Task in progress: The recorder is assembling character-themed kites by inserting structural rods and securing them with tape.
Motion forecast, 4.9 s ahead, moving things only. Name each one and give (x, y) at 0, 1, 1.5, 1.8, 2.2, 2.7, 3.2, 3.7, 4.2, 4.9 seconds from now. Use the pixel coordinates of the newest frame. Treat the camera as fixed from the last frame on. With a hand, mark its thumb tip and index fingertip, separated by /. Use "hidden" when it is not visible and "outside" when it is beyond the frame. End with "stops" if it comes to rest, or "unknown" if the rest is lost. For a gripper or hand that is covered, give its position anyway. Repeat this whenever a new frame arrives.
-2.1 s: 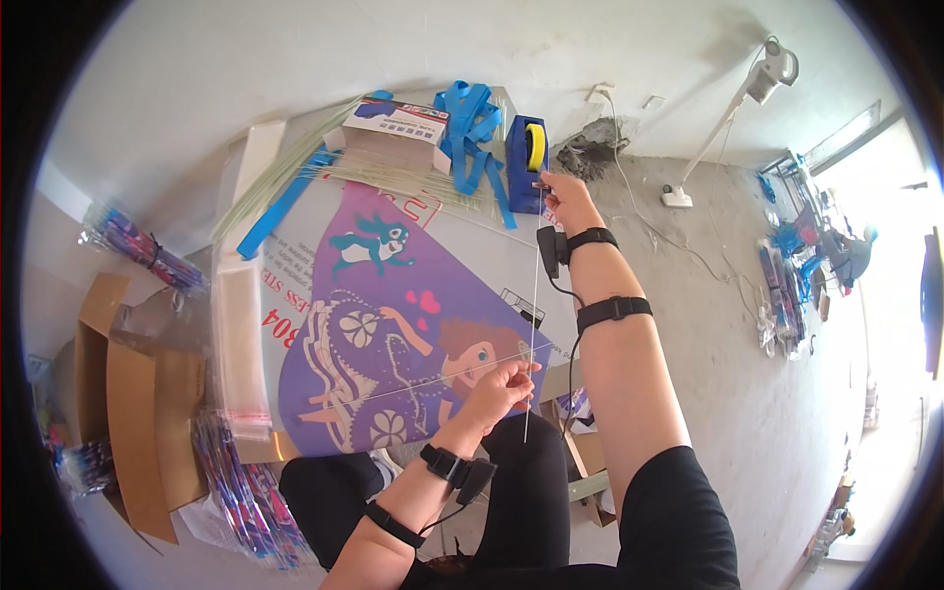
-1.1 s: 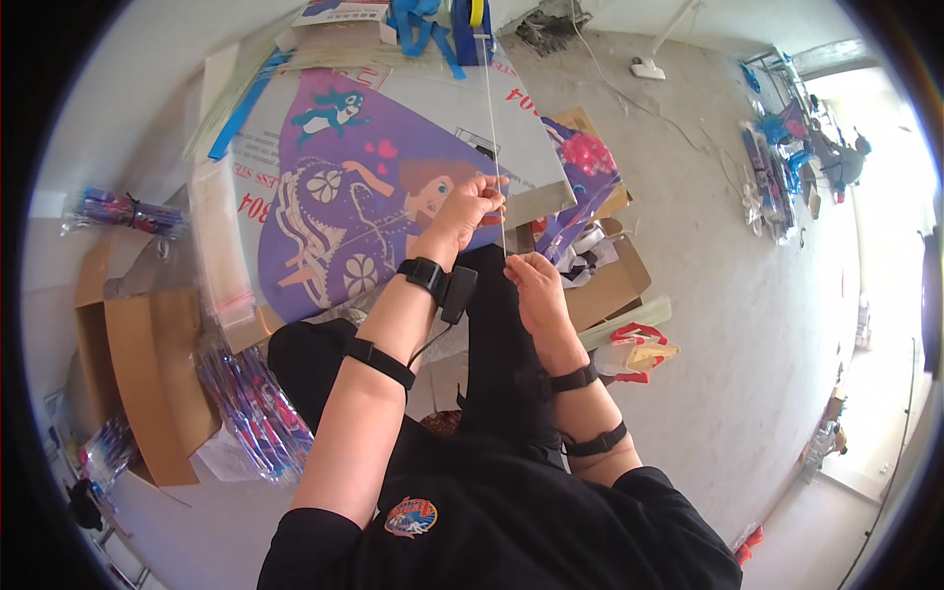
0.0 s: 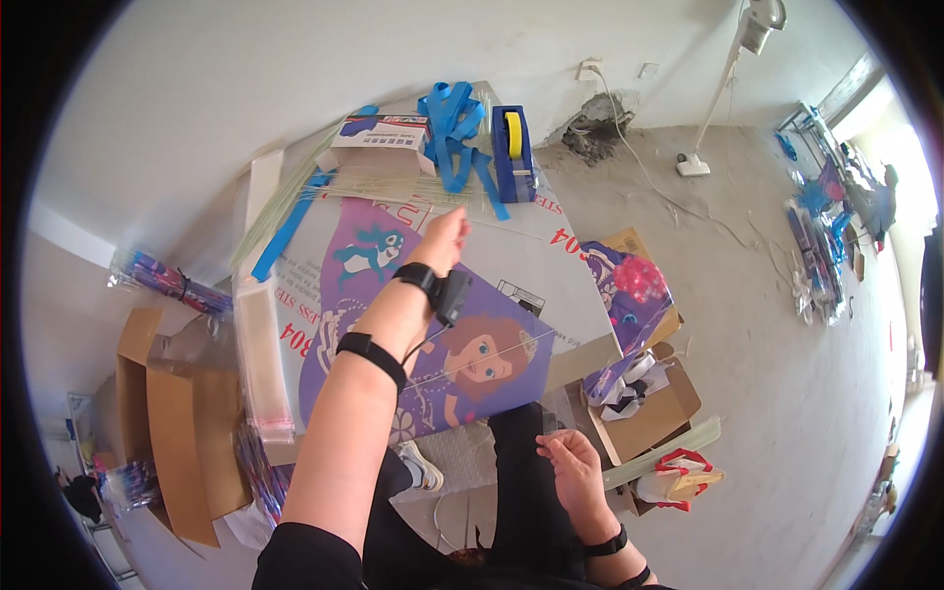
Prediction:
thin white kite rod: hidden hidden hidden (432, 370) (425, 393) (429, 380) (436, 377) (437, 376) (442, 377) (445, 376)
long strip of clear tape: (534, 339) (528, 340) (520, 341) (439, 382) (422, 399) (426, 383) (433, 378) (436, 376) stops
left hand: (463, 208)/(464, 218) (515, 181)/(511, 186) (469, 167)/(465, 168) (261, 326)/(255, 320) (279, 418)/(271, 410) (299, 408)/(298, 406) (315, 406)/(311, 404) (325, 409)/(322, 409) stops
right hand: (554, 441)/(548, 439) (548, 460)/(545, 460) (572, 457)/(574, 459) (591, 416)/(590, 414) (583, 369)/(584, 362) (571, 317)/(570, 314) (575, 313)/(575, 311) (583, 315)/(587, 304) (592, 315)/(594, 304) (582, 319)/(587, 307)

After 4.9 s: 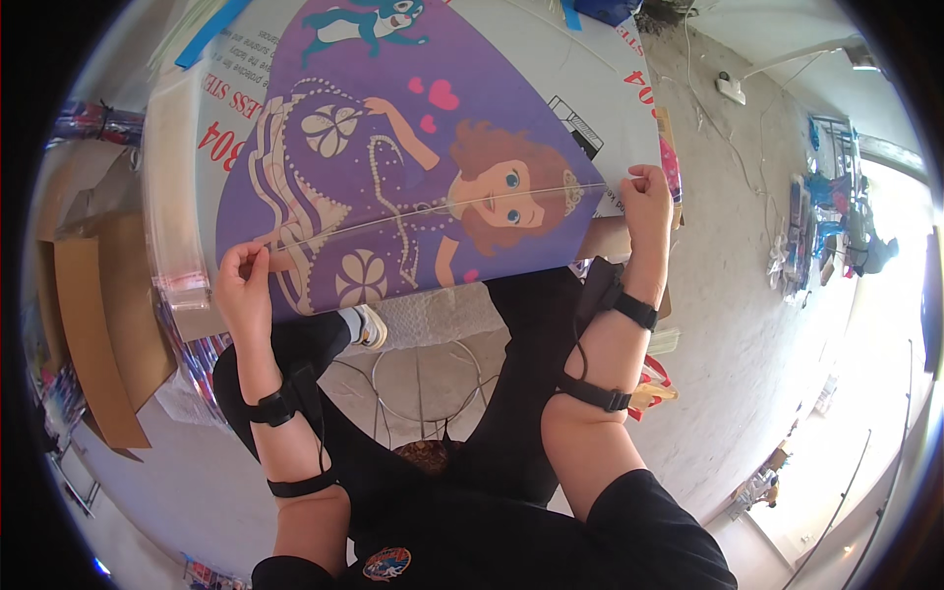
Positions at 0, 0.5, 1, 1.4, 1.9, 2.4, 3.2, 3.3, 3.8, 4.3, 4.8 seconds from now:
purple princess kite sheet: (395, 180) (395, 180) (395, 180) (395, 180) (395, 180) (395, 180) (395, 180) (395, 180) (395, 180) (395, 180) (388, 159)
left hand: (259, 250)/(256, 248) (261, 250)/(257, 247) (262, 248)/(259, 245) (261, 248)/(258, 245) (272, 245)/(262, 243) (273, 245)/(263, 244) (272, 240)/(272, 227) (368, 223)/(376, 195) (548, 231)/(560, 183) (292, 267)/(271, 230) (279, 285)/(290, 270)
right hand: (623, 184)/(631, 172) (624, 181)/(631, 170) (624, 181)/(632, 170) (621, 182)/(630, 171) (612, 182)/(631, 170) (612, 181)/(632, 171) (602, 181)/(622, 172) (603, 181)/(621, 173) (597, 178)/(611, 169) (601, 173)/(613, 165) (594, 150)/(606, 144)

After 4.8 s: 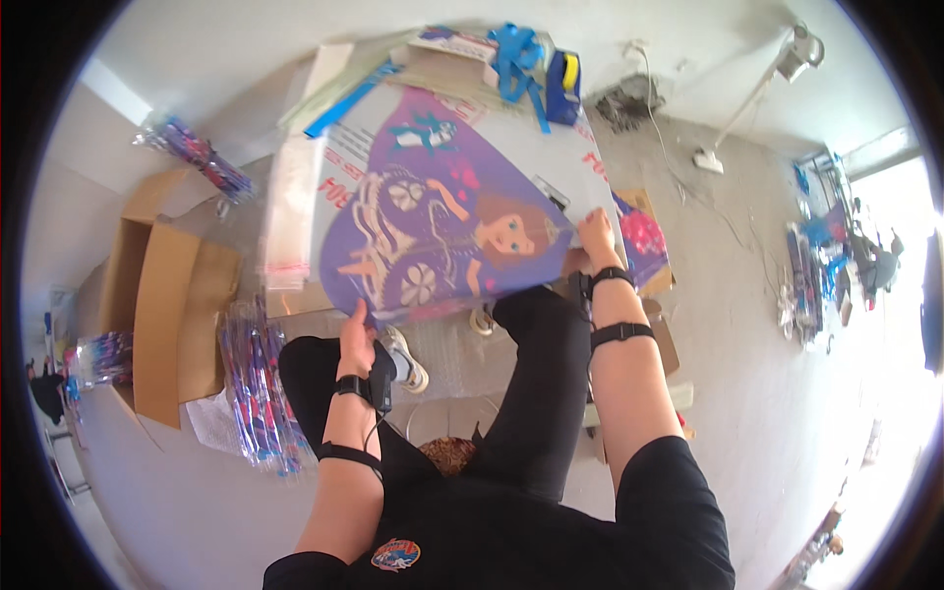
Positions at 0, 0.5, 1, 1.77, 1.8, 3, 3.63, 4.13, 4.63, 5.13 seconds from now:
purple princess kite sheet: (443, 221) (392, 241) (399, 162) (453, 177) (451, 176) (432, 172) stops
thin white kite rod: (469, 245) hidden hidden (454, 184) (451, 183) (431, 178) stops
left hand: (358, 300)/(365, 296) (244, 213)/(252, 208) (412, 68)/(412, 62) (451, 247)/(440, 216) (451, 247)/(440, 216) unknown
right hand: (579, 221)/(588, 216) (544, 243)/(547, 237) (428, 304)/(430, 302) (465, 312)/(461, 310) (466, 315)/(461, 313) (462, 292)/(463, 281) (459, 281)/(463, 278) stops

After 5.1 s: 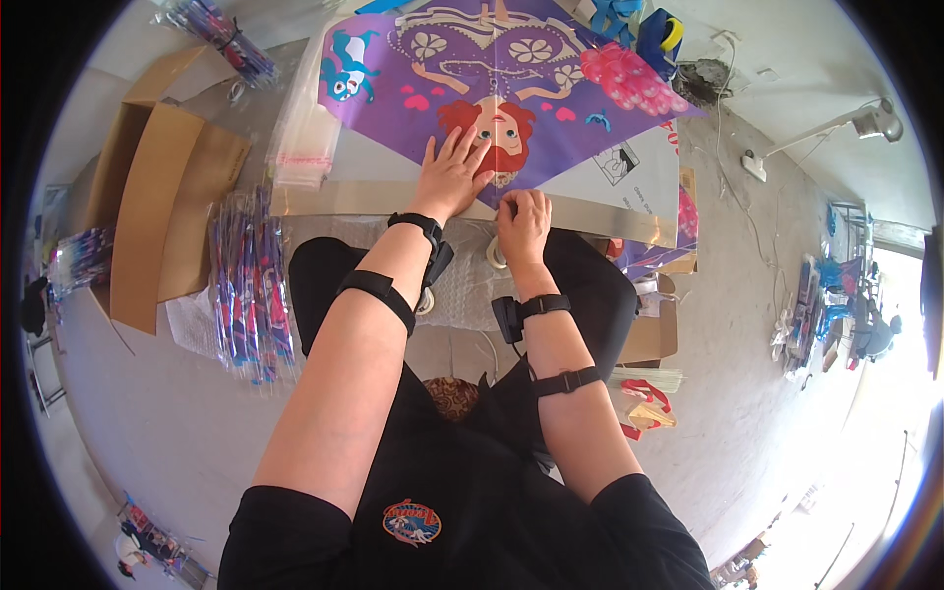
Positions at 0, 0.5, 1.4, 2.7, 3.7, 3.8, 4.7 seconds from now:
left hand: (489, 172)/(486, 138) (489, 172)/(486, 138) (486, 173)/(482, 134) (559, 333)/(548, 309) (545, 347)/(521, 336) (545, 347)/(521, 335) (437, 156)/(425, 131)
right hand: (504, 204)/(508, 200) (493, 206)/(509, 192) (496, 197)/(507, 195) (483, 220)/(481, 203) (494, 199)/(492, 194) (498, 197)/(494, 193) (588, 161)/(592, 156)

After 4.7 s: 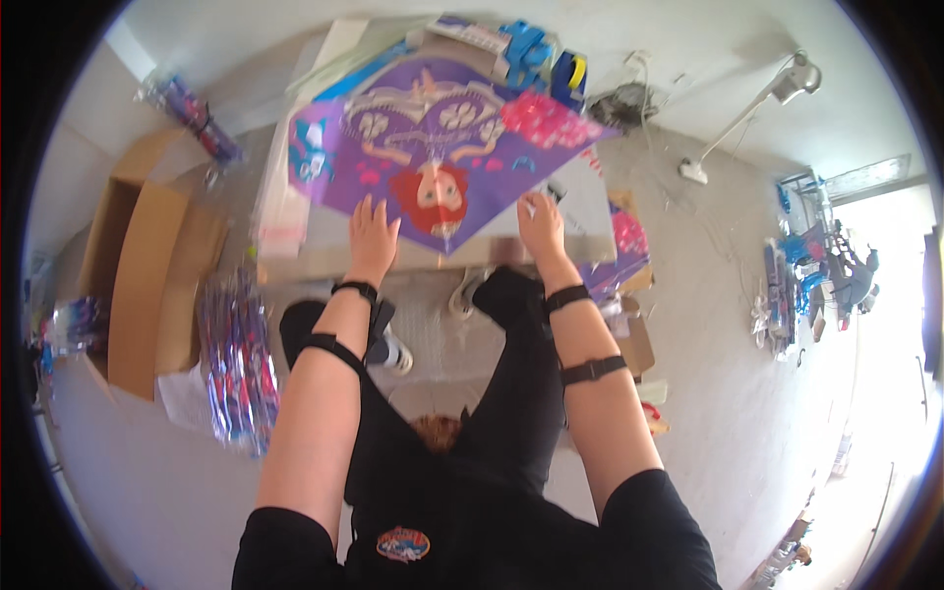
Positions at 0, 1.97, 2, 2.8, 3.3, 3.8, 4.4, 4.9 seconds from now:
left hand: (396, 221)/(383, 201) (394, 226)/(384, 206) (394, 224)/(384, 204) (438, 230)/(443, 207) (447, 248)/(447, 220) (453, 255)/(446, 220) stops
right hand: (521, 203)/(525, 198) (562, 141)/(560, 145) (554, 142)/(551, 146) (451, 265)/(450, 272) (452, 275)/(451, 283) stops

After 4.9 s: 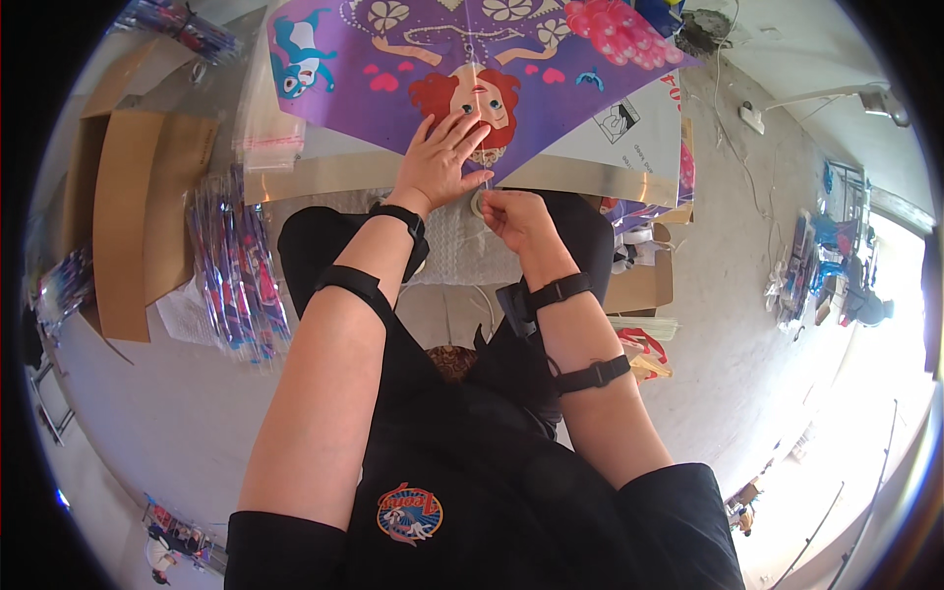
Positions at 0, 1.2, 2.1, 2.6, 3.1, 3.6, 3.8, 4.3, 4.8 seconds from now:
purple princess kite sheet: (470, 53) (470, 53) (470, 53) (470, 53) (452, 44) (458, 63) (493, 104) (415, 147) (412, 159)
thin white kite rod: (472, 63) (472, 63) (472, 63) (472, 63) (456, 52) (452, 57) (443, 76) (422, 122) (405, 165)
right hand: (484, 192)/(485, 194) (482, 198)/(483, 199) (482, 197)/(472, 200) (485, 188)/(476, 195) (483, 178)/(479, 186) (519, 186)/(519, 173) (576, 206)/(635, 168) (660, 222)/(664, 214) (649, 148)/(653, 142)

